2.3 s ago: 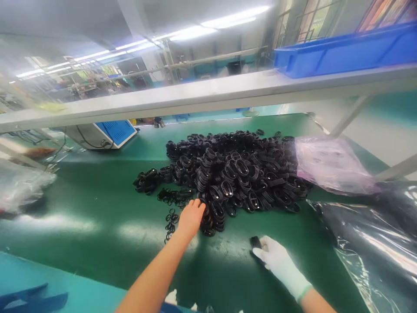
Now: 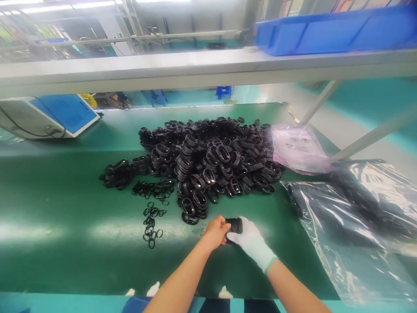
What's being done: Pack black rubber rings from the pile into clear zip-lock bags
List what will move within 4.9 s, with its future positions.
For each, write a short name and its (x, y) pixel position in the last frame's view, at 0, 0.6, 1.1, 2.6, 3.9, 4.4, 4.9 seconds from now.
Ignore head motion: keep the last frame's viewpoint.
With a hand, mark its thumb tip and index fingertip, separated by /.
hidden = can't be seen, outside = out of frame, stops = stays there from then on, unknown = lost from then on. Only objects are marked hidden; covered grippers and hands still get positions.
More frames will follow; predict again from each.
stack of black rubber rings: (234, 230) (233, 231) (233, 230) (232, 230) (228, 233) (227, 232) (224, 227)
left hand: (229, 225)/(228, 229) (191, 217)/(202, 211) (230, 249)/(232, 218) (226, 228)/(224, 233) (219, 230)/(217, 232) (215, 249)/(219, 222) (214, 242)/(218, 220)
right hand: (232, 234)/(236, 223) (232, 236)/(237, 221) (230, 229)/(238, 224) (229, 234)/(238, 224) (228, 237)/(240, 223) (229, 231)/(245, 220) (217, 237)/(243, 217)

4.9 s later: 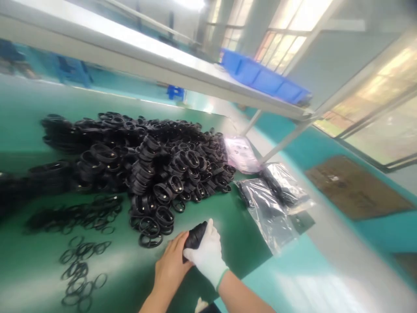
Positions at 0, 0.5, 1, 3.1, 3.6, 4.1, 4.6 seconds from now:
stack of black rubber rings: (195, 239) (195, 238) (280, 266) (271, 220) (265, 217) (265, 212) (267, 208)
partly filled clear zip-lock bag: (265, 211) (265, 211) (265, 211) (275, 210) (271, 213) (271, 210) (268, 208)
left hand: (185, 260)/(188, 234) (183, 261)/(187, 235) (257, 241)/(253, 230) (269, 231)/(269, 222) (265, 248)/(266, 253) (271, 235)/(270, 234) (266, 213)/(270, 208)
right hand: (190, 254)/(213, 222) (191, 246)/(208, 220) (281, 275)/(288, 247) (270, 231)/(275, 210) (265, 229)/(270, 210) (271, 219)/(271, 206) (271, 212)/(267, 209)

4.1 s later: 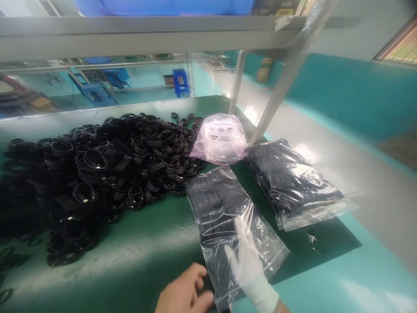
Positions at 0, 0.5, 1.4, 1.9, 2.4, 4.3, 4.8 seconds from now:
stack of black rubber rings: (222, 230) (227, 223) (228, 221) (229, 218) (225, 226) (223, 222) (223, 222)
left hand: (206, 276)/(209, 273) (222, 233)/(231, 223) (228, 230)/(227, 214) (223, 232)/(219, 214) (220, 279)/(224, 298) unknown
right hand: (229, 243)/(234, 220) (237, 229)/(234, 222) (235, 224)/(236, 225) (239, 229)/(238, 224) (228, 243)/(224, 238) (226, 246)/(222, 242) (227, 251)/(211, 237)

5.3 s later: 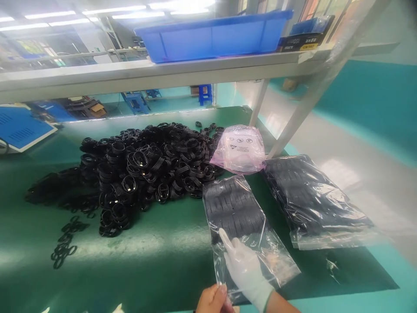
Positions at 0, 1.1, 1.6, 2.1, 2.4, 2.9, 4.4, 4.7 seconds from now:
stack of black rubber rings: hidden hidden hidden (100, 225) (123, 238) (120, 248) (151, 247) (151, 247)
partly filled clear zip-lock bag: (243, 233) (239, 237) (247, 245) stops
left hand: (226, 283)/(229, 307) (204, 226)/(201, 218) (190, 229)/(192, 224) (104, 225)/(112, 221) (115, 237)/(125, 238) (121, 233)/(125, 249) (149, 241)/(146, 246) (150, 238)/(148, 245)
right hand: (235, 252)/(222, 232) (244, 289)/(243, 266) (246, 292)/(243, 271) unknown

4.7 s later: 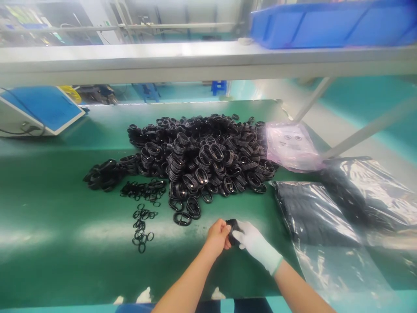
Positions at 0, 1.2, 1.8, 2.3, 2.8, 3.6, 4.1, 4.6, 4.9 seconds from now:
stack of black rubber rings: (233, 232) (229, 232) (228, 231) (226, 233) (225, 232) (222, 233) (221, 233) (223, 235) (219, 234)
left hand: (231, 224)/(228, 230) (226, 230)/(223, 233) (194, 216)/(198, 219) (218, 224)/(216, 230) (192, 226)/(198, 220) (212, 235)/(210, 228) (209, 254)/(212, 220) (219, 258)/(213, 228) (213, 253)/(212, 228)
right hand: (233, 231)/(230, 228) (231, 233)/(230, 228) (228, 237)/(229, 230) (227, 236)/(229, 230) (221, 236)/(232, 225) (222, 235)/(231, 225) (218, 238)/(238, 217) (222, 233)/(234, 218) (215, 242)/(236, 218)

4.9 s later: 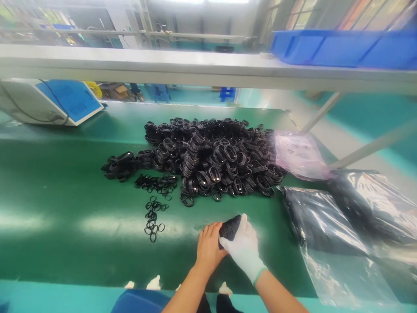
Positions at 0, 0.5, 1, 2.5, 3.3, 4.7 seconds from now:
stack of black rubber rings: (230, 230) (230, 227) (349, 300) (356, 260) (365, 270) (361, 258)
partly filled clear zip-lock bag: (329, 239) (329, 239) (329, 239) (324, 224) (331, 230) (335, 227)
left hand: (224, 248)/(223, 225) (219, 242)/(221, 223) (316, 274)/(314, 252) (344, 270)/(338, 253) (352, 272)/(336, 251) (400, 301)/(396, 292)
right hand: (226, 238)/(246, 216) (225, 234)/(243, 215) (347, 312)/(354, 281) (364, 266)/(379, 251) (398, 301)/(405, 276) (405, 274)/(399, 277)

